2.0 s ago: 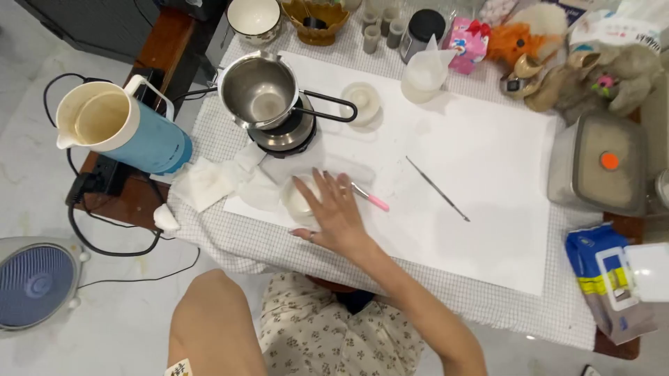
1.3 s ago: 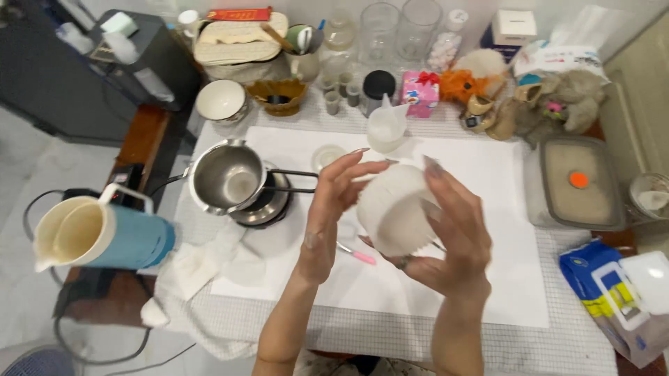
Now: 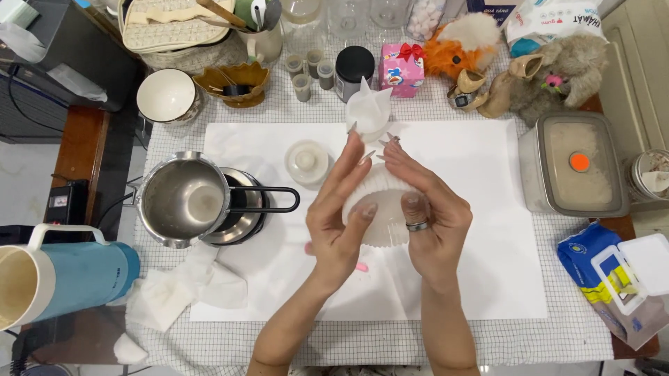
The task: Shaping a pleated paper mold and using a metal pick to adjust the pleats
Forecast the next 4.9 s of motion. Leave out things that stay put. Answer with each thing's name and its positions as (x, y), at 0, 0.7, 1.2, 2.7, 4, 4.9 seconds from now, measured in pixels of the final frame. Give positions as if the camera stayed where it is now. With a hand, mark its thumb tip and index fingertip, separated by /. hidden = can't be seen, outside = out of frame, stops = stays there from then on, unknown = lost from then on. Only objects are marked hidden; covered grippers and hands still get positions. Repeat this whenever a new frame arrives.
white pleated cup-shaped mold: (380, 207) (377, 230) (382, 235) (400, 208) (380, 217) (385, 223)
left hand: (368, 200)/(369, 160) (353, 233)/(358, 154) (362, 211)/(417, 193) (352, 183)/(412, 168) (343, 176)/(397, 180) (365, 191)/(391, 217)
right hand: (404, 191)/(388, 162) (394, 220)/(388, 197) (412, 237)/(387, 204) (415, 205)/(398, 182) (402, 230)/(381, 206) (416, 221)/(387, 203)

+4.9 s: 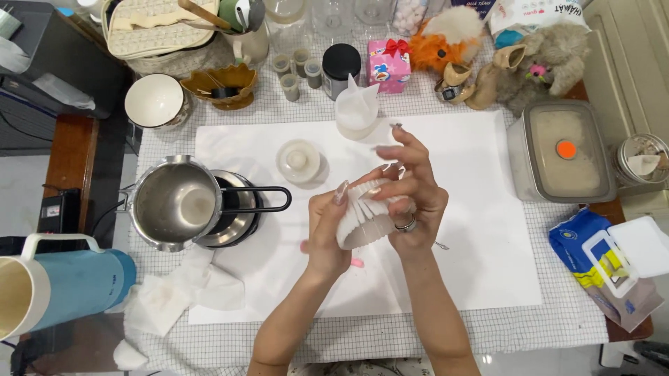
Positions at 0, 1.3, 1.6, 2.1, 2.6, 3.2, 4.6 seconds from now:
white pleated cup-shaped mold: (370, 215) (362, 206) (371, 210) (369, 210) (361, 197) (360, 196) (368, 195)
left hand: (349, 184)/(376, 209) (337, 162)/(366, 163) (333, 158)/(354, 159) (333, 172)/(384, 173) (327, 162)/(367, 176) (329, 159)/(352, 166) (342, 149)/(386, 171)
right hand: (399, 211)/(372, 195) (376, 209)/(359, 166) (381, 214)/(368, 185) (389, 193)/(367, 171) (377, 195)/(359, 146) (377, 214)/(364, 160) (361, 208)/(356, 168)

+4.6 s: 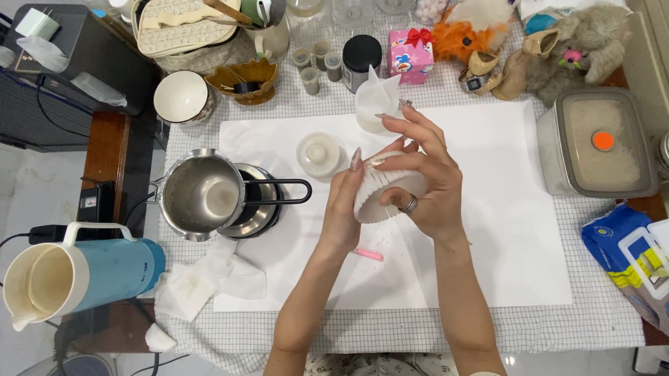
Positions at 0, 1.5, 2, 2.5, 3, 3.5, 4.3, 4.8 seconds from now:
white pleated cup-shaped mold: (388, 189) (391, 197) (390, 191) (388, 200) (378, 197) (374, 203) (377, 202) (384, 201)
left hand: (362, 143)/(406, 165) (368, 162)/(414, 175) (366, 154)/(407, 169) (366, 175)/(409, 153) (342, 163)/(388, 152) (351, 164)/(398, 161) (363, 169)/(391, 190) (366, 165)/(406, 170)
right hand: (381, 203)/(376, 163) (392, 214)/(384, 186) (387, 216)/(377, 177) (396, 222)/(383, 187) (401, 213)/(380, 164) (396, 217)/(370, 196) (403, 198)/(376, 179) (397, 210)/(378, 174)

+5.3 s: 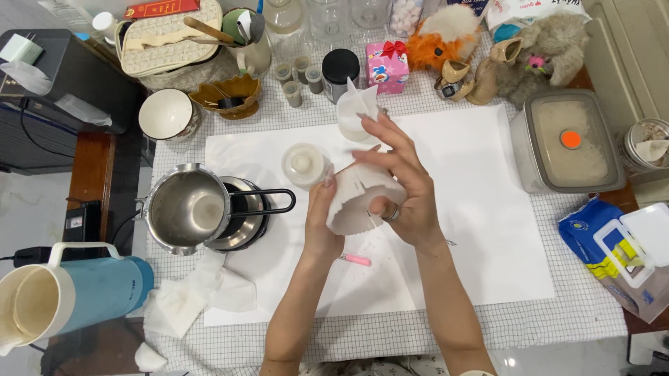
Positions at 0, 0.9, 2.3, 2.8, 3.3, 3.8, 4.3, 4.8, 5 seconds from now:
white pleated cup-shaped mold: (364, 198) (356, 207) (361, 202) (366, 213) (371, 212) (378, 206) (365, 214) (364, 210) (369, 214)
left hand: (340, 167)/(380, 174) (324, 177)/(352, 160) (313, 182)/(358, 151) (343, 176)/(383, 202) (349, 188)/(389, 200) (329, 195)/(373, 160) (366, 223)/(341, 164) (359, 215)/(351, 164) (352, 213)/(360, 171)
right hand: (374, 199)/(356, 169) (375, 210)/(356, 171) (382, 200)/(359, 161) (392, 208)/(367, 189) (382, 229)/(363, 201) (397, 214)/(377, 184) (376, 215)/(361, 194) (372, 202)/(366, 183) (378, 198)/(369, 188)

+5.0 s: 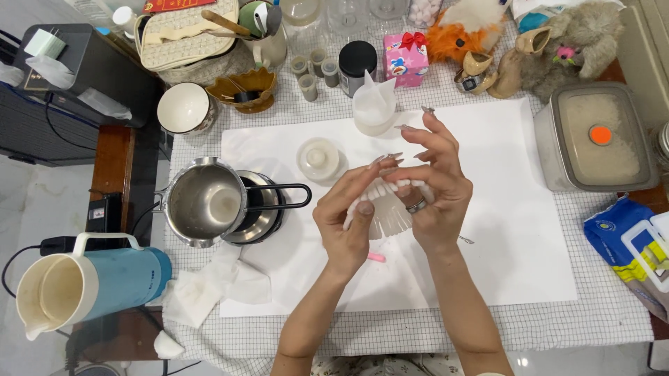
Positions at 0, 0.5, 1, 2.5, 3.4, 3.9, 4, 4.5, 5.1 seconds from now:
white pleated cup-shaped mold: (386, 206) (404, 204) (393, 223) (378, 212) (371, 200) (400, 211) (396, 211) (400, 214) (403, 198)
left hand: (369, 204)/(377, 162) (403, 235)/(386, 184) (399, 239)/(365, 204) (372, 229)/(370, 201) (333, 206)/(351, 168) (383, 224)/(393, 184) (379, 220)/(376, 169) (385, 226)/(371, 170) (368, 229)/(388, 183)
right hand: (396, 190)/(386, 179) (423, 217)/(404, 180) (425, 245)/(404, 219) (394, 234)/(383, 202) (383, 218)/(370, 175) (416, 215)/(404, 192) (413, 213)/(404, 195) (406, 224)/(397, 191) (411, 205)/(405, 186)

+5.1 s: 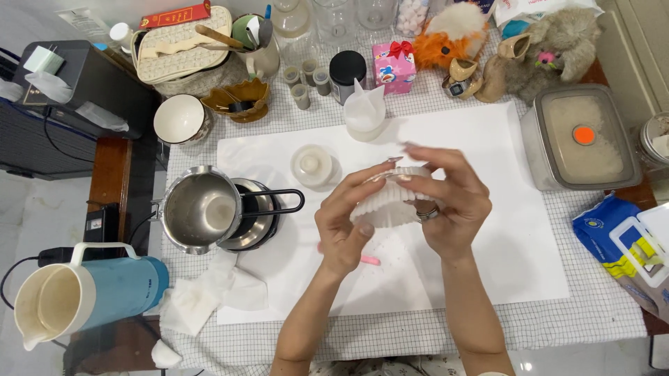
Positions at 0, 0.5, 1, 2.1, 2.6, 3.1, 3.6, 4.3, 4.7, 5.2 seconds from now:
white pleated cup-shaped mold: (391, 198) (385, 206) (369, 206) (380, 194) (383, 200) (379, 188) (384, 193) (383, 186) stops
left hand: (357, 229)/(376, 185) (365, 217)/(377, 183) (337, 202)/(357, 184) (359, 185)/(371, 165) (365, 178)/(377, 169) (350, 183)/(353, 152) (378, 194)/(369, 155) (368, 176)/(364, 138) (335, 170)/(367, 142) (318, 181)/(346, 125)
right hand: (399, 205)/(394, 187) (397, 204)/(392, 185) (387, 211)/(373, 191) (396, 177)/(389, 163) (377, 182)/(379, 167) (385, 185)/(389, 141) (394, 178)/(399, 147) (392, 181)/(397, 149) (389, 180)/(395, 150) (393, 174)/(397, 144)

